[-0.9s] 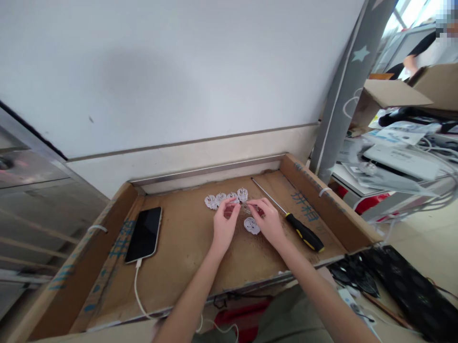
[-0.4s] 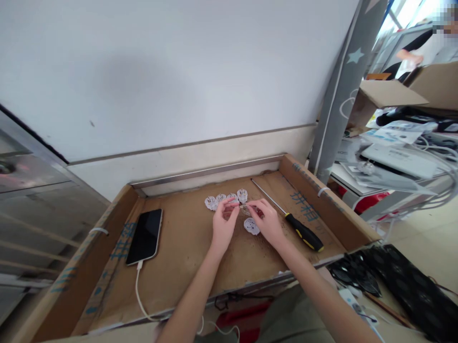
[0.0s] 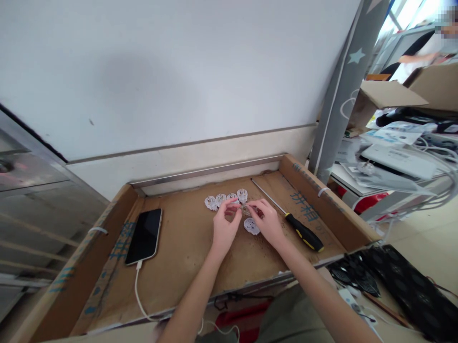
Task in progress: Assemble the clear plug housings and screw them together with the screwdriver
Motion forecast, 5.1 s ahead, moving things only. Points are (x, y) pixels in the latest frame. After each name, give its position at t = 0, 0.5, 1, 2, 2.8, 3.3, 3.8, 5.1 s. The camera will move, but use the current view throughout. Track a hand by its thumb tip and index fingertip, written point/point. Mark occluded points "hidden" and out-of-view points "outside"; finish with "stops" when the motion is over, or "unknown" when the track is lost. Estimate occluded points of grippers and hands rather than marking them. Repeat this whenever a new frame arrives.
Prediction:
left hand: (239, 209)/(235, 200) (239, 209)/(235, 200) (240, 210)/(237, 201) (238, 208)/(235, 201) (239, 208)/(236, 202) (239, 210)/(238, 202) (242, 211)/(242, 208) (238, 211)/(241, 208)

